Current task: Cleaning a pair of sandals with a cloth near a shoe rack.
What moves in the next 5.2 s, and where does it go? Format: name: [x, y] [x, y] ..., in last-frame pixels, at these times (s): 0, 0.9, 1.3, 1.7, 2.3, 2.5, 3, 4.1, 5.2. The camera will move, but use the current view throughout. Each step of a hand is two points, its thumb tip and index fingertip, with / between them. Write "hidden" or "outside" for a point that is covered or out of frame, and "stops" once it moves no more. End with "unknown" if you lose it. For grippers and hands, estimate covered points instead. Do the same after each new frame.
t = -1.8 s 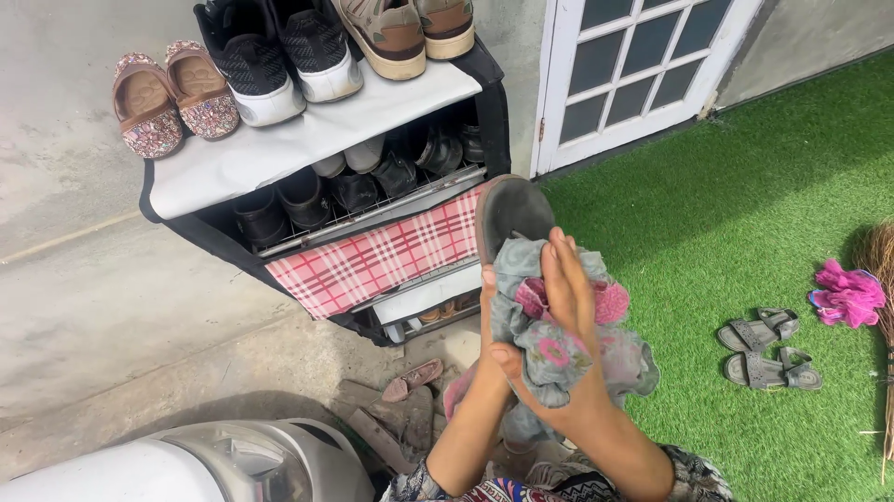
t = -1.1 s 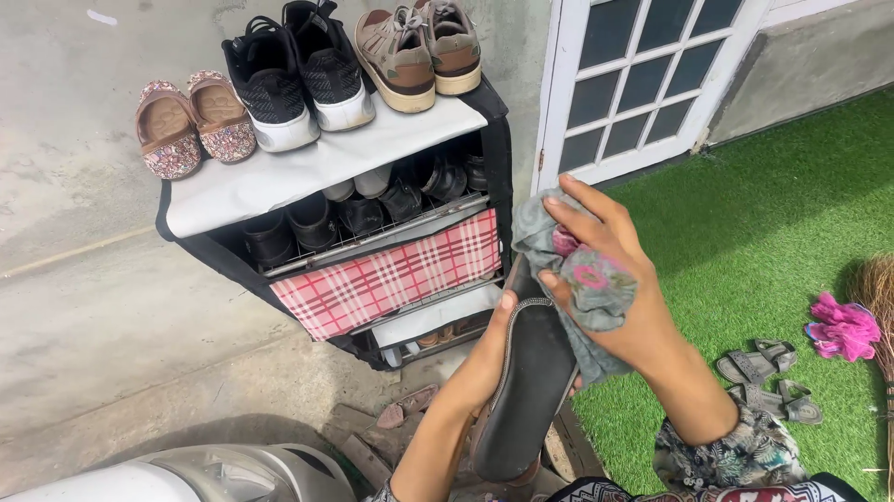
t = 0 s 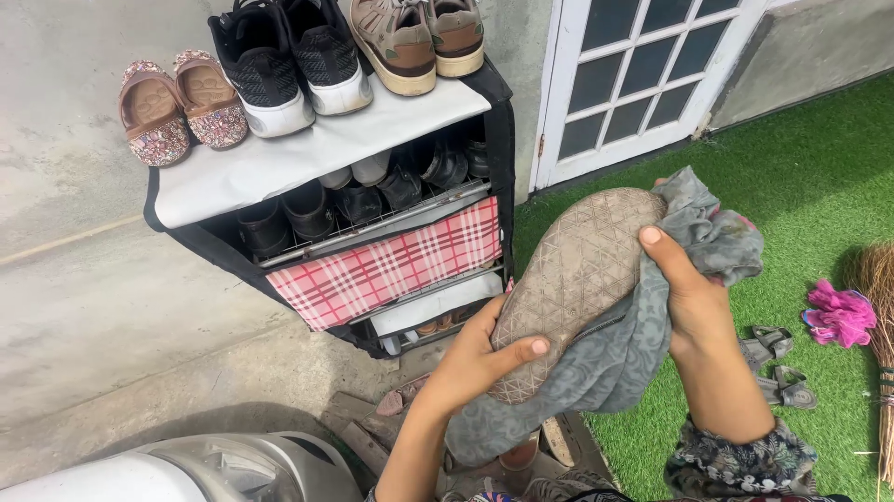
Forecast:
grey floral cloth: [636, 314] [597, 323] [557, 324] [563, 396] [643, 388] [637, 371] stops
grey flip-flop: [570, 290] [552, 303] [524, 245] [498, 296] [587, 308] [644, 343] [640, 366] [637, 341] [526, 346]
grey flip-flop: hidden hidden hidden hidden [584, 333] [584, 333] [584, 333] [594, 317] [496, 340]
left hand: [554, 342]/[526, 281] [553, 348]/[546, 308] [530, 297]/[516, 262] [505, 319]/[486, 300] [571, 359]/[562, 332] [582, 381]/[599, 357] [564, 367]/[549, 345] [589, 365]/[579, 355] [525, 397]/[519, 382]
right hand: [644, 234]/[653, 198] [587, 214]/[605, 180] [551, 287]/[568, 248] [599, 314]/[603, 304] [668, 319]/[713, 304] [682, 331]/[644, 354] [676, 423]/[667, 417] [665, 401]/[658, 395] [553, 390]/[543, 374]

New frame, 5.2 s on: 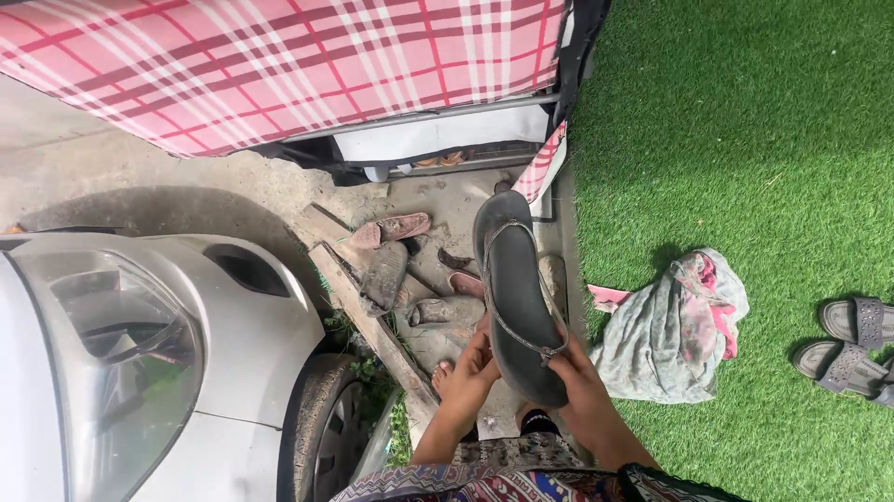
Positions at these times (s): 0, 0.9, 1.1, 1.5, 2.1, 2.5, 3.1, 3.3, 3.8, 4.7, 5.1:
grey floral cloth: [673, 329] [673, 329] [673, 329] [673, 329] [673, 329] [673, 352] [755, 389] [763, 393] [616, 405] outside outside
grey flip-flop: [522, 310] [504, 181] [510, 164] [502, 146] [516, 135] hidden hidden hidden hidden hidden hidden
dark sandal with perforated strap: [847, 371] [847, 371] [847, 371] [847, 371] [847, 371] [847, 371] outside outside [717, 343] [731, 217] [577, 345]
left hand: [504, 353]/[504, 326] [457, 247]/[452, 237] [473, 218]/[463, 201] [482, 213]/[476, 195] [515, 260]/[512, 245] [570, 336]/[565, 315] [656, 331]/[651, 315] [655, 327]/[650, 310] [787, 277]/[773, 304] unknown
right hand: [549, 359]/[547, 323] [518, 197]/[524, 179] [520, 168]/[525, 149] [514, 137]/[521, 126] [514, 244]/[511, 230] [705, 358]/[742, 346] [878, 397]/outside [888, 402]/[891, 406] [757, 461]/[769, 438] unknown

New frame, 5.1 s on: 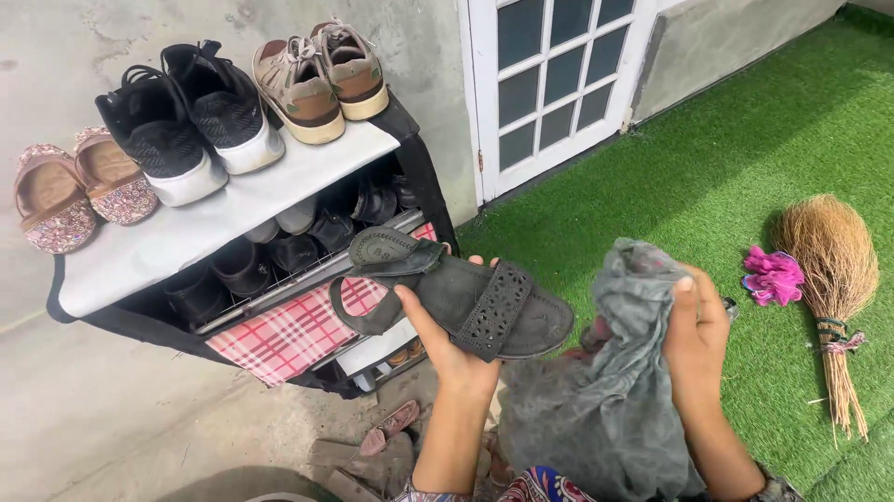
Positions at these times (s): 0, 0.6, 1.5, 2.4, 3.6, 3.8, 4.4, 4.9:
grey floral cloth: [615, 370] [541, 365] [555, 319] [580, 412] [510, 383] [509, 380] [520, 397] [554, 404]
dark sandal with perforated strap: [461, 300] [430, 305] [468, 291] [486, 325] [426, 308] [419, 301] [395, 296] [396, 312]
left hand: [397, 289]/[446, 253] [382, 303]/[441, 265] [451, 317]/[509, 292] [430, 329]/[479, 291] [442, 320]/[489, 302] [423, 306]/[482, 298] [386, 298]/[457, 284] [390, 338]/[464, 286]
right hand: [695, 279]/[665, 264] [525, 394]/[514, 343] [500, 387]/[500, 319] [611, 294]/[580, 304] [526, 431]/[507, 379] [519, 433]/[497, 388] [537, 457]/[510, 408] [548, 384]/[542, 349]

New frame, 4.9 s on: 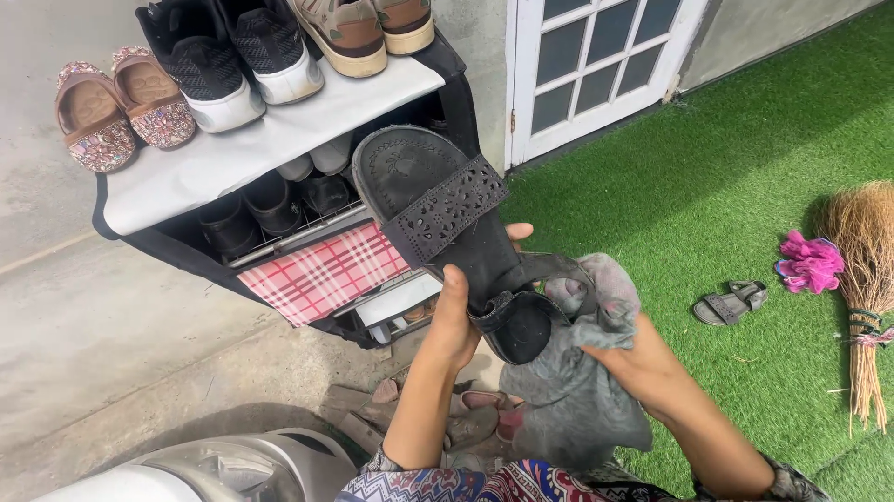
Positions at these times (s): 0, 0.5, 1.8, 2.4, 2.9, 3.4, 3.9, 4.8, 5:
grey floral cloth: [584, 363] [609, 378] [591, 369] [673, 278] [545, 304] [538, 298] [556, 276] [527, 265] [524, 258]
dark sandal with perforated strap: [458, 240] [470, 251] [479, 264] [530, 277] [508, 247] [502, 255] [534, 261] [526, 311] [527, 307]
left hand: [445, 270]/[514, 231] [448, 280]/[503, 235] [442, 270]/[525, 256] [499, 287]/[553, 283] [480, 279]/[523, 266] [469, 265]/[526, 266] [504, 274]/[531, 275] [445, 222]/[524, 189] [446, 224]/[514, 183]
right hand: [582, 342]/[577, 308] [631, 328]/[629, 293] [588, 369]/[594, 350] [730, 249]/[707, 200] [527, 357]/[521, 288] [505, 326]/[502, 287] [511, 275]/[528, 247] [498, 359]/[500, 288] [490, 358]/[492, 285]

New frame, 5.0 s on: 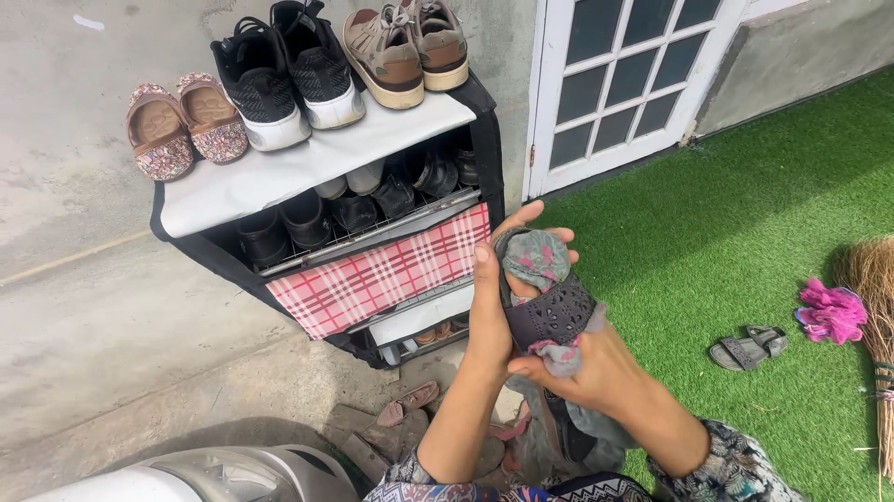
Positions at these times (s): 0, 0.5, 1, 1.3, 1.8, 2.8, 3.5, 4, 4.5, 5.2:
grey floral cloth: [545, 279] [535, 271] [522, 263] [559, 300] [631, 313] [541, 400] [547, 297] [563, 266] [594, 301] [644, 240]
dark sandal with perforated strap: [548, 323] [537, 321] [521, 310] [541, 305] [478, 295] [439, 269] [504, 275] [516, 274] [499, 291] [539, 321]
left hand: [476, 242]/[538, 209] [474, 245]/[516, 206] [460, 236]/[508, 203] [503, 254]/[540, 229] [398, 246]/[484, 216] [388, 272]/[461, 239] [474, 299]/[511, 284] [497, 295]/[524, 280] [452, 295]/[520, 271] [501, 301]/[554, 310]
right hand: [510, 372]/[513, 304] [512, 368]/[515, 315] [499, 352]/[505, 321] [512, 327]/[520, 282] [748, 266]/[703, 256] [574, 368]/[558, 362] [509, 319]/[513, 294] [546, 308]/[552, 279] [581, 270]/[584, 242] [674, 227]/[649, 203]

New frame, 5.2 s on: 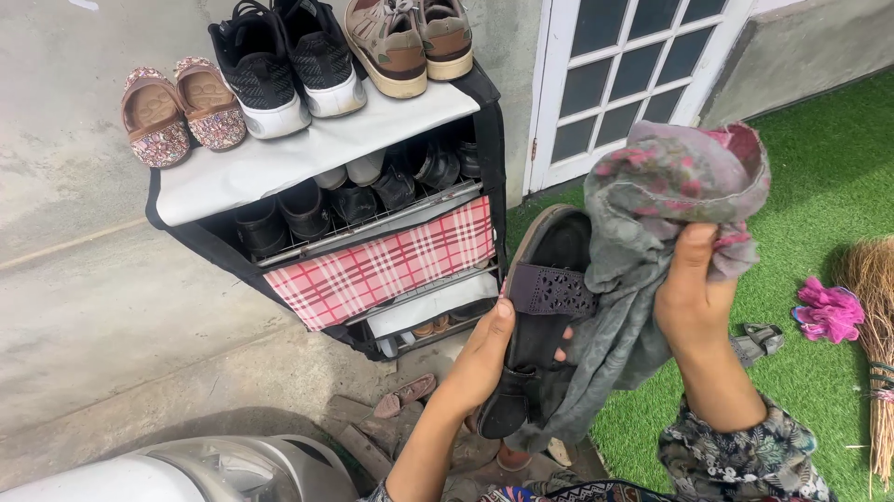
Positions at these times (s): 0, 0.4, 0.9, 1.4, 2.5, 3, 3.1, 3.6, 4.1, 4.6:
grey floral cloth: [650, 237] [599, 255] [593, 233] [638, 266] [533, 414] [610, 319] [594, 257] [536, 376] [558, 347] [632, 376]
dark sandal with perforated strap: [539, 318] [558, 338] [561, 336] [519, 311] [496, 276] [529, 297] [547, 310] [465, 258] [487, 279] [432, 288]
left hand: [501, 297]/[555, 306] [524, 322]/[579, 323] [533, 316]/[576, 311] [455, 300]/[544, 285] [470, 260]/[481, 249] [497, 273]/[503, 258] [519, 282]/[518, 265] [412, 241]/[436, 224] [444, 271]/[478, 255] [418, 265]/[436, 258]
right hand: [682, 224]/[656, 199] [567, 236]/[583, 215] [598, 233]/[609, 199] [677, 206]/[651, 202] [546, 374]/[550, 365] [690, 261]/[678, 235] [620, 249]/[619, 215] [586, 340]/[573, 331] [557, 355]/[569, 327] [738, 327]/[734, 310]

